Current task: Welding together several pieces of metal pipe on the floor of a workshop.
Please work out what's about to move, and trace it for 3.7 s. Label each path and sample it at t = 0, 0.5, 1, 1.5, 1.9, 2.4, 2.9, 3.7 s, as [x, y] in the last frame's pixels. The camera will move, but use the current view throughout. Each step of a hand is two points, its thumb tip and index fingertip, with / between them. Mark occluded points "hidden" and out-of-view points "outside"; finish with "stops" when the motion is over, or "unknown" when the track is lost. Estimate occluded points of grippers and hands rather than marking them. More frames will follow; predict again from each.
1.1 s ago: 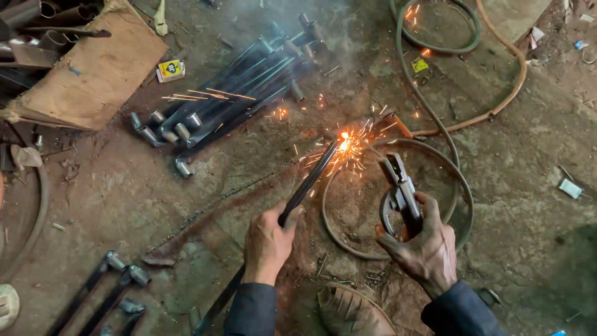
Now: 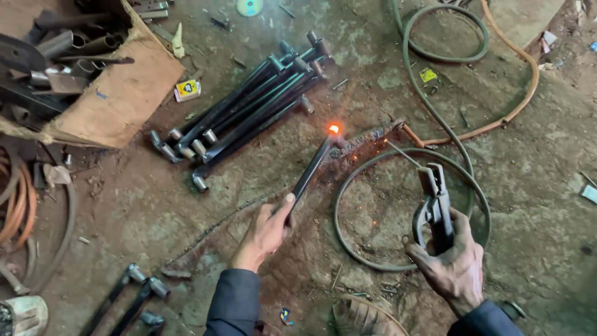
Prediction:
welding electrode holder with rod: [437, 207] [405, 199] [387, 193] [386, 193] [386, 191] [392, 191] [383, 192] [435, 188]
left hand: [290, 196]/[290, 226] [290, 191]/[278, 223] [290, 191]/[278, 225] [290, 191]/[279, 225] [290, 191]/[280, 223] [291, 192]/[271, 224] [291, 192]/[280, 220] [280, 184]/[282, 215]
right hand: [410, 246]/[444, 211] [385, 236]/[417, 200] [370, 231]/[398, 191] [370, 231]/[397, 193] [368, 229]/[397, 192] [373, 230]/[401, 194] [368, 231]/[393, 189] [402, 217]/[430, 198]

